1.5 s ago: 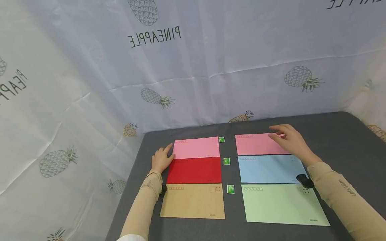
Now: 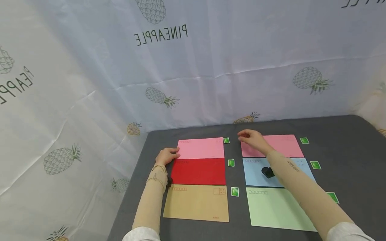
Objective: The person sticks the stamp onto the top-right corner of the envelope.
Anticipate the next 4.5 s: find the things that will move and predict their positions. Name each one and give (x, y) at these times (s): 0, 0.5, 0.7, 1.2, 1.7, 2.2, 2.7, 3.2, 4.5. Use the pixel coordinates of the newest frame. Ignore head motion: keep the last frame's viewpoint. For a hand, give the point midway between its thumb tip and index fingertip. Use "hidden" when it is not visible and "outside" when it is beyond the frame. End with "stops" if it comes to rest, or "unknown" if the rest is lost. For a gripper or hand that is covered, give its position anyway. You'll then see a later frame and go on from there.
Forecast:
green postage stamp: (226, 141) (226, 141) (226, 141) (225, 141) (225, 139) (217, 136) (213, 141) stops
right hand: (239, 137) (230, 136) (229, 137) (228, 139) (228, 137) (220, 134) (216, 139) (216, 140) (213, 141)

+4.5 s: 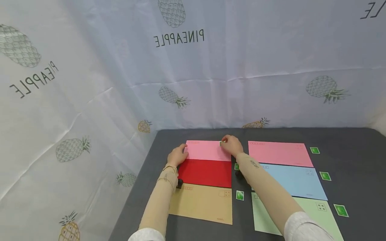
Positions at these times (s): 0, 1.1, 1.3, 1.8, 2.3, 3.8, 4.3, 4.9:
green postage stamp: (315, 151) (315, 151) (315, 151) (314, 150) (314, 149) (305, 143) (295, 144) (294, 146)
left hand: (186, 151) (234, 147) (240, 149) (254, 153) (256, 156) stops
right hand: (222, 143) (272, 137) (283, 138) (312, 143) (322, 149) (313, 141) (302, 143) (300, 146)

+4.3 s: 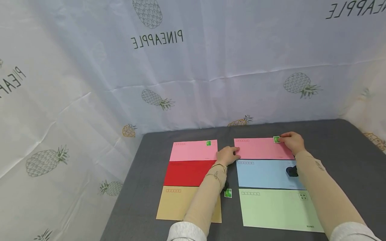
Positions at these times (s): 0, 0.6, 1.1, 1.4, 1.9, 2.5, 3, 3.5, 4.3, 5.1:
left hand: (241, 153) (241, 153) (241, 154) (241, 153) (240, 152) (237, 149) (225, 149) (202, 157) (178, 170) (176, 171)
right hand: (283, 138) (282, 141) (280, 141) (279, 143) (278, 142) (274, 138) (262, 137) (243, 142) (227, 160) (227, 165)

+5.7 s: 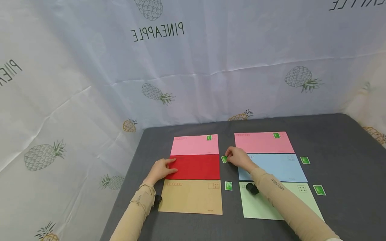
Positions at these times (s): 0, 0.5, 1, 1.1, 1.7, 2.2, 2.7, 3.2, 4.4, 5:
green postage stamp: (224, 159) (220, 156) (213, 156) (210, 156) stops
left hand: (175, 166) (175, 166) (175, 167) (175, 167) (175, 167) (175, 167) (175, 167) (177, 164) (216, 158) (237, 164)
right hand: (228, 159) (222, 157) (215, 155) (214, 154) (212, 156) (210, 159) (209, 161) (208, 161) (236, 151) (255, 151)

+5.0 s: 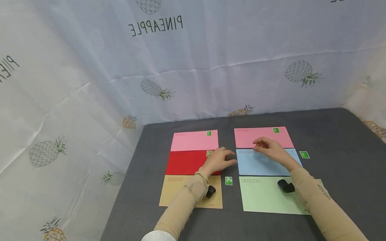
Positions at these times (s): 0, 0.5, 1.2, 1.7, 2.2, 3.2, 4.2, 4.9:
green postage stamp: (305, 155) (305, 155) (305, 155) (304, 155) (304, 154) (292, 149) (284, 151) (284, 152)
left hand: (237, 160) (244, 162) stops
right hand: (255, 147) (279, 149) (309, 151) (312, 154) (311, 155) (298, 147) (291, 151) (289, 152)

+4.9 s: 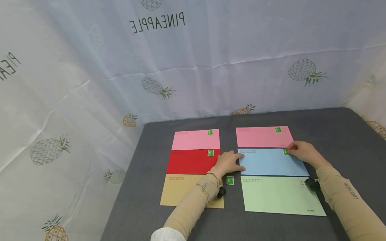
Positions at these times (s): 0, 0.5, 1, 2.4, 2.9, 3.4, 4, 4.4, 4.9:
left hand: (246, 164) (247, 165) (245, 164) (198, 180) (184, 188) (182, 189) (174, 189) (170, 190) (170, 190)
right hand: (291, 152) (291, 153) (288, 150) (237, 172) (231, 181) (231, 184) (232, 182) (234, 181) (228, 180)

